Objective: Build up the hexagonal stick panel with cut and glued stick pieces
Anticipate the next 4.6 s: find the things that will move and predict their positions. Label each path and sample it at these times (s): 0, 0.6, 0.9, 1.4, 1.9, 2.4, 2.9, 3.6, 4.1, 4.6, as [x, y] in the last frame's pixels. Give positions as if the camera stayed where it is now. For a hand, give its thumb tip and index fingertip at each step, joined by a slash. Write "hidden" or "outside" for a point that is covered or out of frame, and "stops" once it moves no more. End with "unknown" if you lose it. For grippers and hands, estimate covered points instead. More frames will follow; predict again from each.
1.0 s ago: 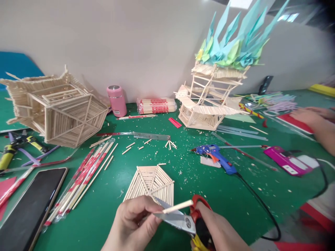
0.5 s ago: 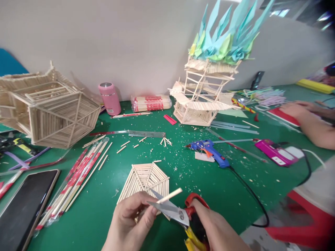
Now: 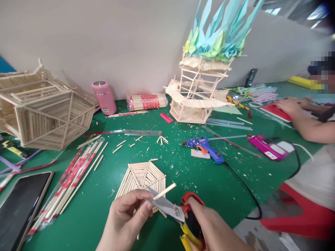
red and yellow scissors: hidden [180, 208] [180, 212] [179, 213] [177, 211] [177, 207] [177, 205] [187, 214] [195, 223] [198, 224]
short wooden stick: [163, 193] [154, 182] [153, 188] [152, 189] [151, 188] [152, 184] [153, 183] [161, 193] [167, 199] [170, 201]
left hand: [153, 203]/[155, 204] [145, 195]/[147, 199] [143, 202]/[145, 206] [141, 201]/[144, 203] [141, 201]/[143, 203] [143, 196]/[142, 201] [146, 195]/[145, 202] [151, 203]/[152, 210] [160, 211]/[161, 216] [160, 213]/[160, 220]

